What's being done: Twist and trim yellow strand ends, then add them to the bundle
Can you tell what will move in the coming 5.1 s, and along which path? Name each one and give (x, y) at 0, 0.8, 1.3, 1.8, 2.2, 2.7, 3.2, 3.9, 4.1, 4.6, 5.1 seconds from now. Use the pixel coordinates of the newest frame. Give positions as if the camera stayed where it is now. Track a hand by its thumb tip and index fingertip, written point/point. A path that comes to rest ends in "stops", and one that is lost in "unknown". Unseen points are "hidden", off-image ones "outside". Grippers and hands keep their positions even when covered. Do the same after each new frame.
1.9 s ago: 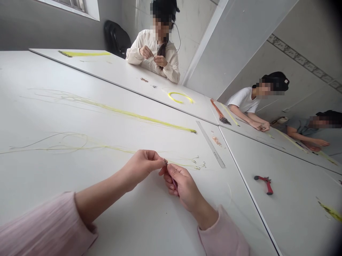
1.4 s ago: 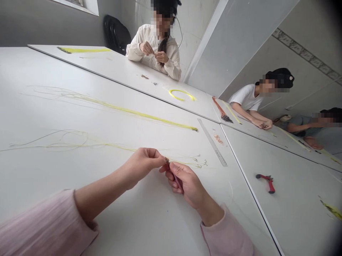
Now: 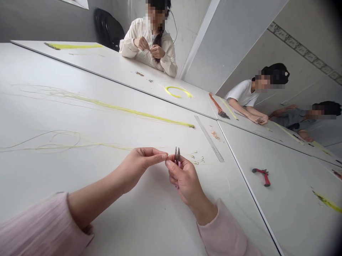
pink-handled thread snips: (177, 164) (182, 160) (182, 161) (175, 168) (168, 171) stops
left hand: (167, 154)/(169, 160) (167, 157)/(169, 159) (167, 162)/(170, 163) (168, 154)/(164, 159) (168, 155)/(162, 162) stops
right hand: (168, 160)/(170, 164) (173, 158)/(173, 162) (172, 160)/(174, 166) (174, 158)/(167, 168) (169, 159)/(167, 173) (167, 159)/(165, 173) (167, 159)/(165, 170) (167, 159)/(166, 171) stops

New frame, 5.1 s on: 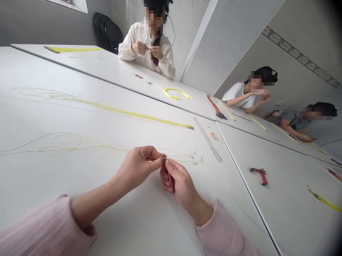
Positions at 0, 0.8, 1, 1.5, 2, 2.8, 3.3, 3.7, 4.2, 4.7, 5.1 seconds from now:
pink-handled thread snips: (168, 174) (169, 174) (169, 174) (181, 159) (178, 159) (178, 162) (180, 161) (181, 160) (171, 171) (169, 175) (168, 175)
left hand: (167, 158)/(162, 165) (166, 159)/(160, 165) (167, 159)/(161, 166) (168, 157)/(170, 160) (167, 155)/(170, 158) (168, 154)/(168, 160) (171, 158)/(171, 165) (172, 158)/(175, 158) (166, 155)/(162, 162) (164, 160)/(159, 166) (162, 162)/(159, 167)
right hand: (167, 160)/(166, 173) (167, 160)/(166, 173) (167, 160)/(163, 172) (171, 159)/(171, 161) (169, 159)/(171, 164) (167, 166)/(171, 169) (168, 160)/(172, 168) (170, 159)/(172, 165) (172, 158)/(160, 165) (167, 161)/(161, 172) (166, 161)/(160, 172)

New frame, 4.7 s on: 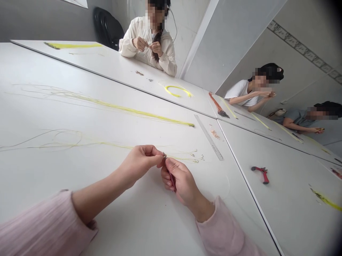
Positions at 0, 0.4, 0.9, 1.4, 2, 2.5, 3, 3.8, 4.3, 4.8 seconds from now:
pink-handled thread snips: (169, 173) (169, 173) (169, 174) (169, 174) (169, 174) (170, 174) (170, 173) (170, 173) (171, 172) (176, 161)
left hand: (165, 158)/(160, 163) (163, 160)/(159, 164) (160, 161)/(158, 165) (160, 161)/(158, 166) (160, 162)/(159, 166) (160, 163)/(159, 166) (160, 163)/(158, 167) (160, 164)/(158, 167) (160, 163)/(160, 167) (166, 157)/(167, 159)
right hand: (167, 158)/(161, 169) (166, 159)/(160, 170) (166, 159)/(160, 171) (166, 160)/(159, 171) (165, 160)/(160, 172) (166, 161)/(161, 173) (166, 160)/(162, 173) (165, 161)/(163, 173) (166, 160)/(163, 172) (174, 153)/(168, 162)

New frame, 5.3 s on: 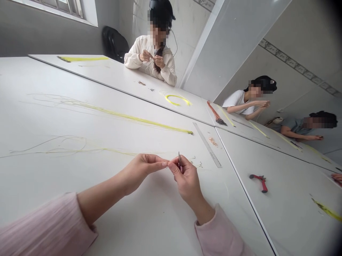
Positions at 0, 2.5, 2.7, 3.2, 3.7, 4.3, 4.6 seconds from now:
pink-handled thread snips: (180, 164) (202, 133) (201, 133) (206, 130) (201, 152) (206, 148) (237, 142)
yellow strand with hook: (168, 164) (195, 132) (194, 133) hidden hidden hidden hidden
yellow strand with hook: hidden hidden hidden hidden (196, 156) (201, 152) (233, 147)
right hand: (171, 163)/(173, 169) (196, 131)/(195, 132) (194, 131)/(194, 133) (199, 131)/(199, 133) (198, 157)/(196, 156) (204, 152)/(203, 153) (237, 144)/(236, 144)

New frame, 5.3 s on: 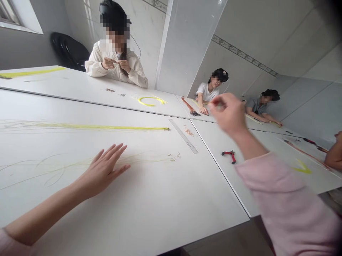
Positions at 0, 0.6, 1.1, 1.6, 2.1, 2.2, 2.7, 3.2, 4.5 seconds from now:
pink-handled thread snips: (218, 104) (154, 175) (160, 155) (154, 161) (154, 160) (155, 160) (155, 162) (152, 165) (142, 179)
yellow strand with hook: (210, 105) (142, 160) (139, 161) (142, 167) (141, 163) (142, 163) (141, 163) (138, 165) (135, 165)
left hand: (129, 166)/(128, 147) (137, 158)/(137, 168) (136, 159)/(135, 166) (140, 166)/(139, 173) (138, 162)/(137, 168) (139, 162)/(139, 167) (139, 162)/(140, 166) (138, 162)/(136, 170) (135, 168)/(132, 172)
right hand: (213, 107)/(211, 108) (154, 162)/(141, 165) (147, 160)/(147, 161) (143, 165)/(148, 169) (143, 165)/(147, 167) (143, 164)/(148, 167) (142, 165)/(145, 169) (139, 168)/(143, 171) (140, 165)/(134, 177)

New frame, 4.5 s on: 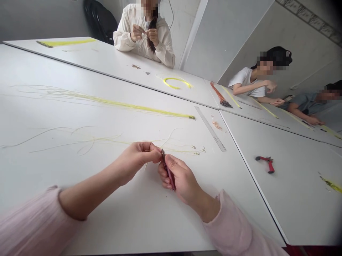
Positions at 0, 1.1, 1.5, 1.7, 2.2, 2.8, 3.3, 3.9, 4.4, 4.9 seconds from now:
pink-handled thread snips: (168, 170) (167, 172) (169, 172) (169, 171) (169, 171) (169, 171) (169, 171) (169, 171) (175, 157) (174, 156)
yellow strand with hook: (161, 152) (160, 156) (161, 156) (160, 157) (160, 157) (160, 157) (160, 157) (160, 159) (162, 160) (162, 160)
right hand: (167, 154)/(159, 165) (164, 156)/(158, 168) (165, 156)/(156, 168) (165, 157)/(157, 169) (164, 158)/(158, 170) (164, 158)/(157, 170) (164, 159)/(159, 172) (165, 158)/(161, 171) (165, 159)/(165, 161) (167, 158)/(169, 164)

